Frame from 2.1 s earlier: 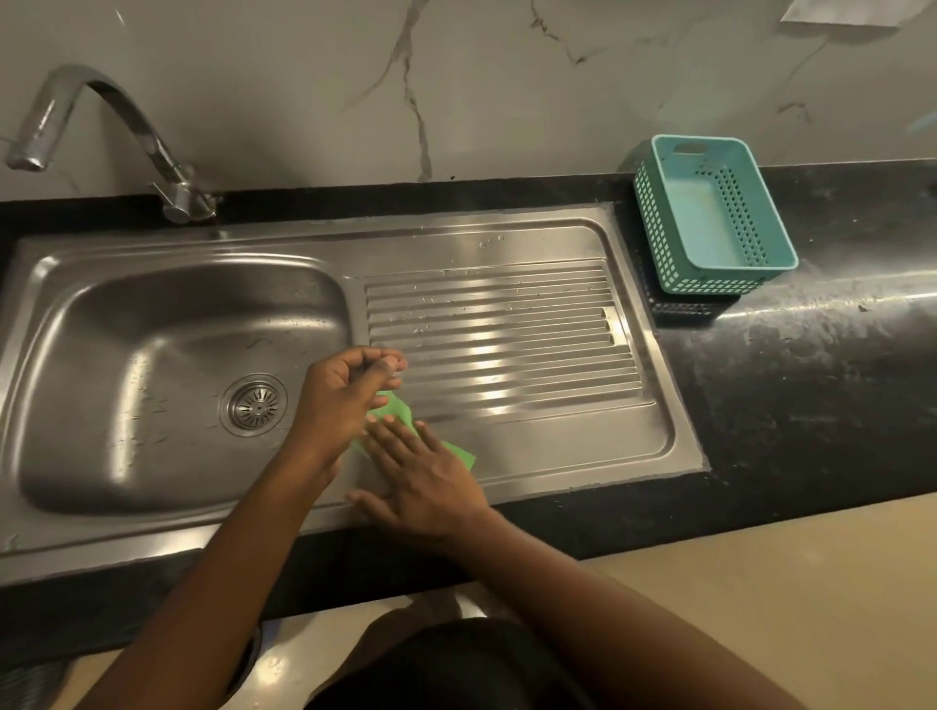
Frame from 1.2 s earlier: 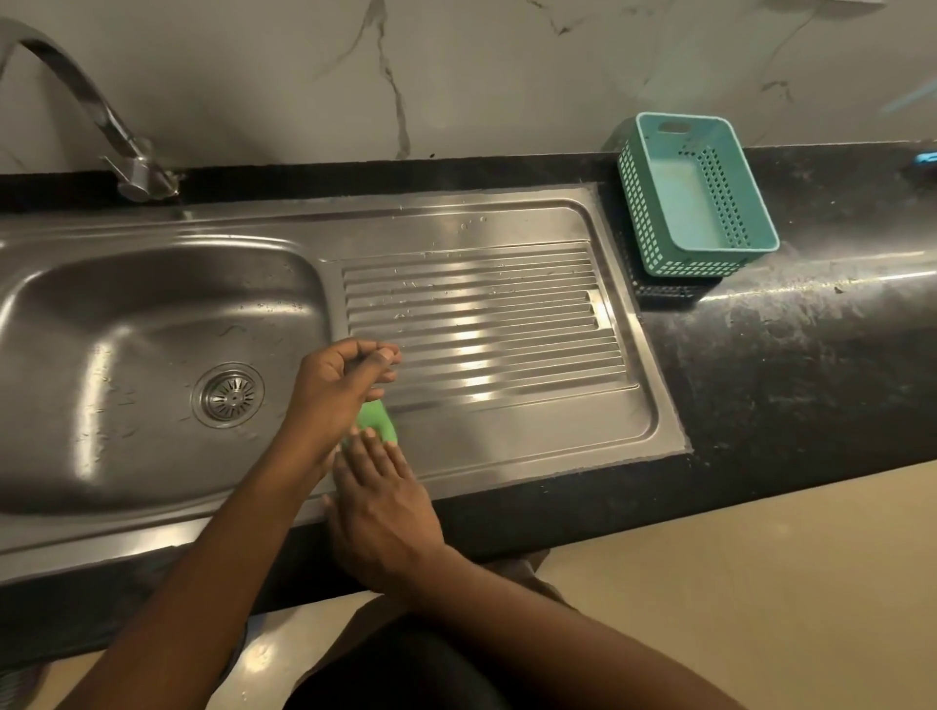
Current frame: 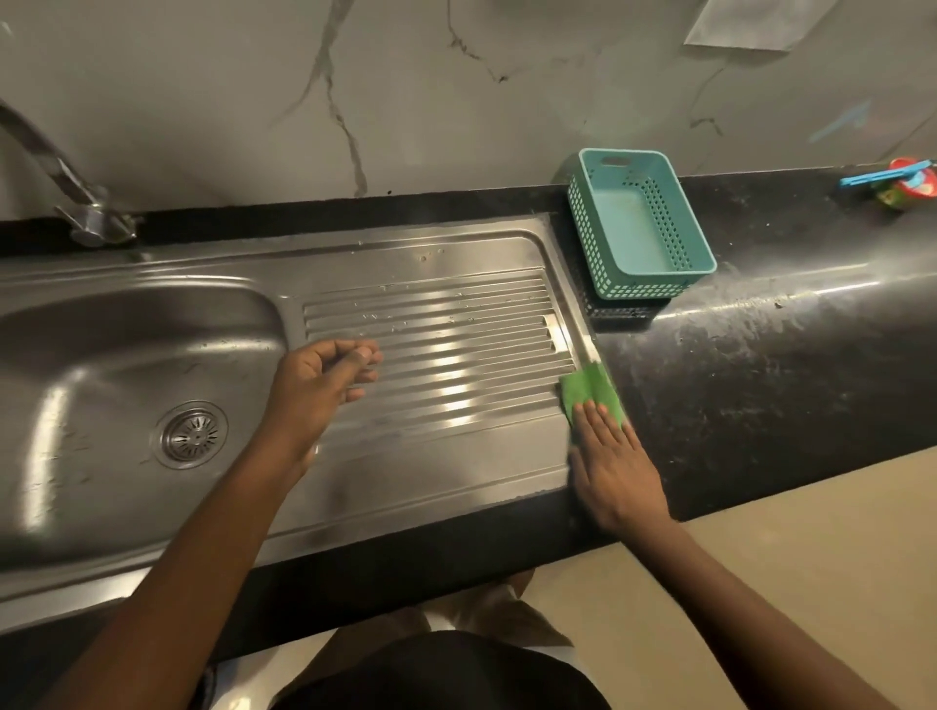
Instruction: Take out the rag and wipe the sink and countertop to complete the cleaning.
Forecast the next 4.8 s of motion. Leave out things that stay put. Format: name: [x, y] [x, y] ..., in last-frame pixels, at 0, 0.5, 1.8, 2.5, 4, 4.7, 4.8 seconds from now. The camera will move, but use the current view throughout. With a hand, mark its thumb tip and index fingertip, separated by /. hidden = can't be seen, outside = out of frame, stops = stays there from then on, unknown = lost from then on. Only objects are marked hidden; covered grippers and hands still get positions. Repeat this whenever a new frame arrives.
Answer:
green cleaning rag: [593, 398] [564, 342] [384, 352] [497, 347] [530, 349] [343, 427] [416, 413]
left hand: [362, 349]/[373, 347] [296, 359]/[307, 355] [263, 342]/[277, 339] [263, 339]/[279, 335] [278, 339]/[296, 337] stops
right hand: [577, 442]/[584, 402] [519, 365]/[551, 335] [317, 403]/[374, 360] [425, 369]/[477, 356] [511, 379]/[525, 350] [363, 470]/[345, 437] [425, 470]/[418, 423]

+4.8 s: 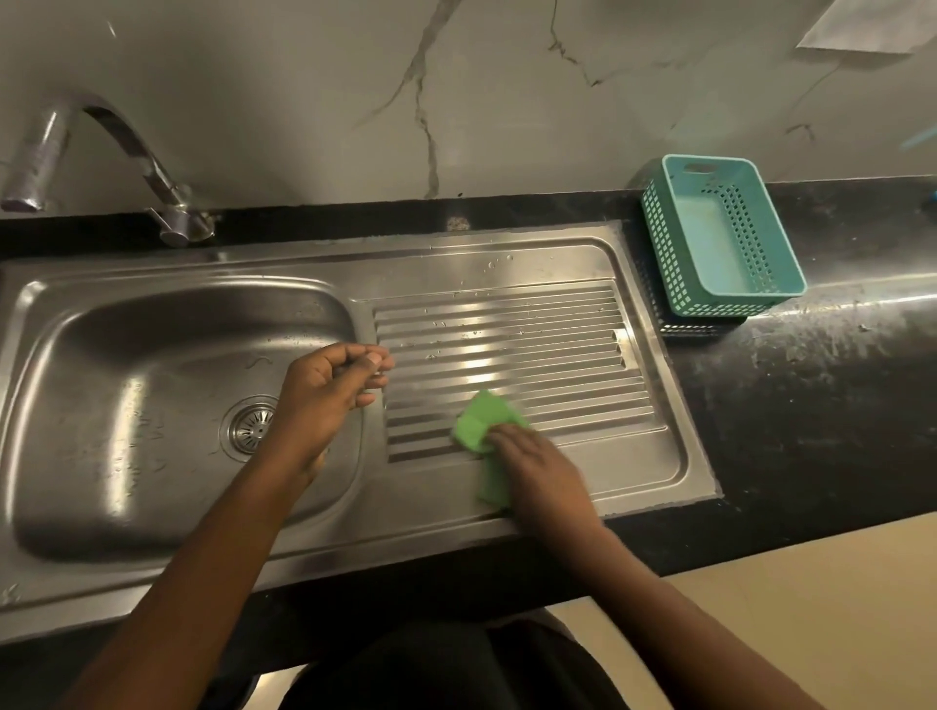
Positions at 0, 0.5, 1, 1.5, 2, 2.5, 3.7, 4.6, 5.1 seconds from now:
green cleaning rag: [489, 429] [463, 427] [596, 335] [411, 351] [605, 318] [376, 339] [503, 309] [425, 316] [516, 301]
left hand: [371, 356]/[384, 355] [373, 362]/[386, 361] [362, 353]/[374, 350] [362, 355]/[373, 352] [360, 349]/[373, 346] [326, 340]/[338, 338] [341, 342]/[355, 338] stops
right hand: [498, 488]/[491, 439] [461, 480]/[449, 441] [601, 381]/[590, 343] [396, 401]/[391, 380] [618, 361]/[606, 333] [363, 391]/[356, 372] [505, 361]/[498, 319] [441, 356]/[427, 319] [502, 333]/[497, 326]

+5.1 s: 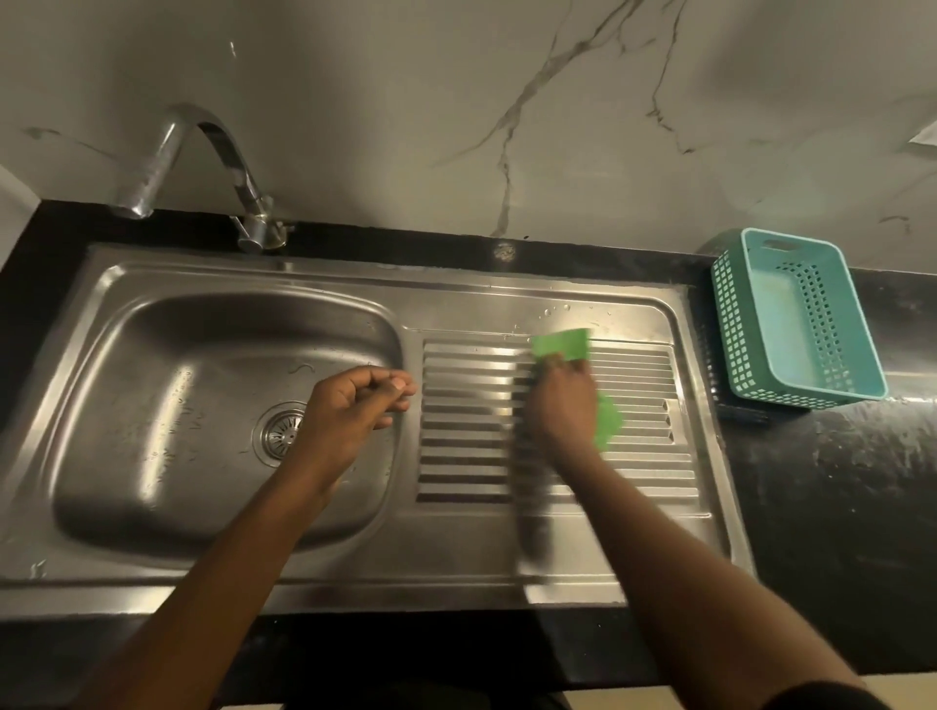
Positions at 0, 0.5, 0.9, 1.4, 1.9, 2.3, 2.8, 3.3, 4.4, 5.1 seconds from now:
green cleaning rag: [568, 354] [514, 341] [615, 356] [424, 349] [621, 391] [617, 362] [419, 351] [653, 352] [643, 315] [547, 321]
left hand: [397, 381]/[410, 377] [371, 370]/[383, 365] [387, 388]/[400, 383] [388, 390]/[403, 384] [433, 396]/[446, 393] [432, 400]/[445, 397] [407, 390]/[419, 386] [411, 394]/[425, 390] [406, 411]/[419, 409] [409, 411]/[423, 408]
right hand: [550, 386]/[545, 377] [514, 388]/[512, 349] [591, 371]/[588, 358] [458, 375]/[428, 348] [677, 395]/[696, 356] [598, 378]/[623, 354] [424, 406]/[418, 348] [652, 387]/[665, 352] [634, 351]/[641, 320] [564, 360]/[547, 332]

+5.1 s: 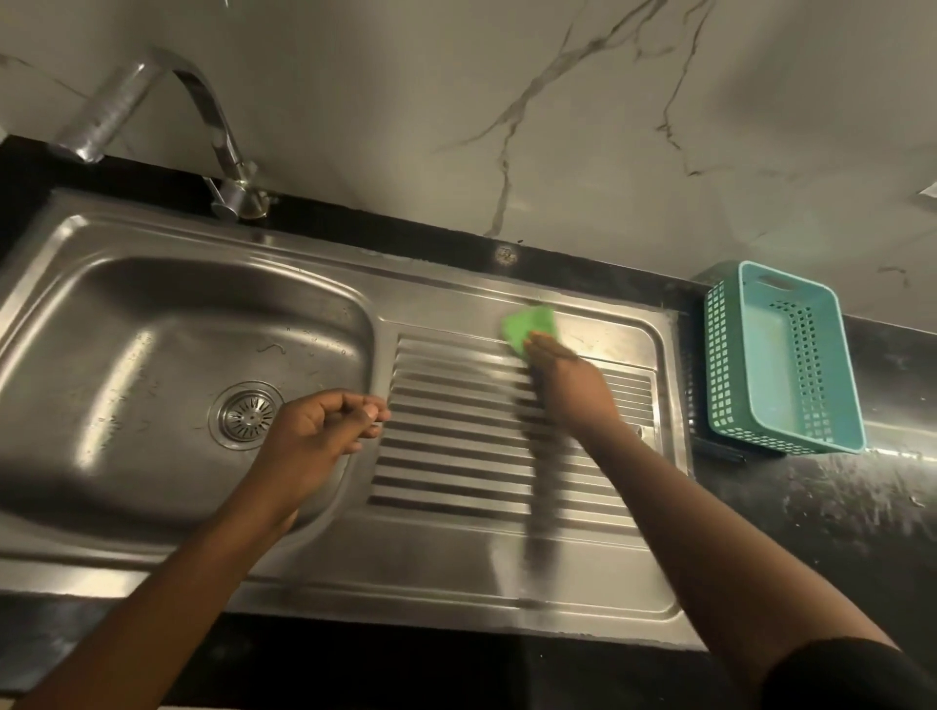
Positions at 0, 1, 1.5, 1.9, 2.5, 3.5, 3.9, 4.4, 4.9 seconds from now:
green cleaning rag: [530, 331] [374, 266] [626, 324] [500, 315] [615, 374] [629, 502] [435, 498] [572, 532] [456, 560]
left hand: [367, 409]/[383, 408] [284, 399]/[301, 396] [324, 402]/[340, 400] [337, 419]/[352, 418] [343, 435]/[362, 432] [301, 487]/[322, 480] [313, 567]/[332, 560] [322, 613]/[347, 605] [259, 639]/[287, 624]
right hand: [542, 374]/[529, 343] [376, 311]/[363, 282] [618, 380]/[608, 353] [490, 364]/[488, 333] [602, 428]/[607, 385] [617, 579]/[625, 512] [395, 568]/[411, 501] [573, 596]/[568, 544] [446, 620]/[433, 596]

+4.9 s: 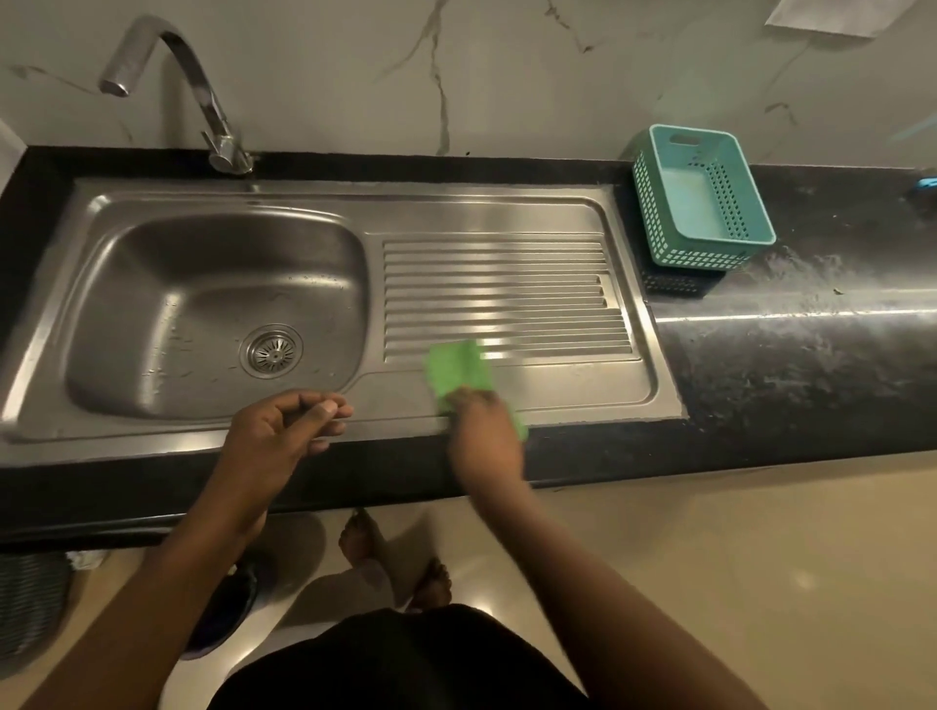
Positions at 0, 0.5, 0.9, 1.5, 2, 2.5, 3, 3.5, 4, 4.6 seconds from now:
green cleaning rag: [463, 378] [537, 379] [399, 385] [8, 405] [182, 400] outside [44, 233] outside [60, 204] [9, 333]
left hand: [323, 407]/[341, 399] [228, 370]/[244, 361] [124, 383]/[140, 375] outside outside outside outside outside outside outside
right hand: [464, 419]/[451, 408] [561, 418]/[542, 401] [424, 424]/[402, 417] [31, 442]/[3, 437] [218, 423]/[187, 418] [16, 420]/outside [42, 253]/[38, 247] outside [77, 217]/[68, 214] [29, 363]/outside

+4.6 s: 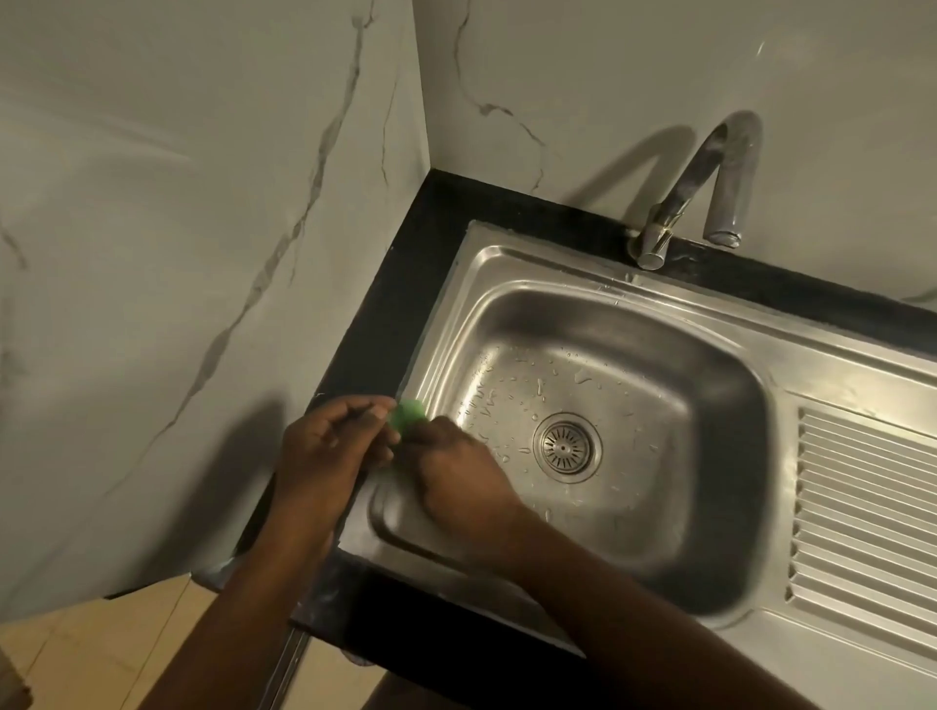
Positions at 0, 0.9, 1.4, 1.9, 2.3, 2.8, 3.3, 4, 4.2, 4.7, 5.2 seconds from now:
green cleaning rag: [408, 416] [724, 314] [614, 257] [611, 277] [848, 357] [534, 248] [648, 289] [767, 505] [748, 574] [823, 708] outside
left hand: [375, 414]/[390, 406] [438, 409]/[456, 402] [424, 429]/[437, 423] [453, 425]/[472, 418] [469, 421]/[489, 413] [430, 415]/[445, 409] [458, 423]/[476, 416] [536, 486]/[563, 489] [555, 513]/[581, 517] [653, 613]/[676, 611] outside
right hand: [421, 462]/[390, 443] [731, 385]/[715, 327] [594, 307]/[592, 265] [635, 341]/[610, 290] [809, 389]/[816, 365] [519, 293]/[516, 265] [664, 355]/[641, 297] [786, 593]/[747, 525] [723, 655]/[714, 613] outside/[816, 636] outside

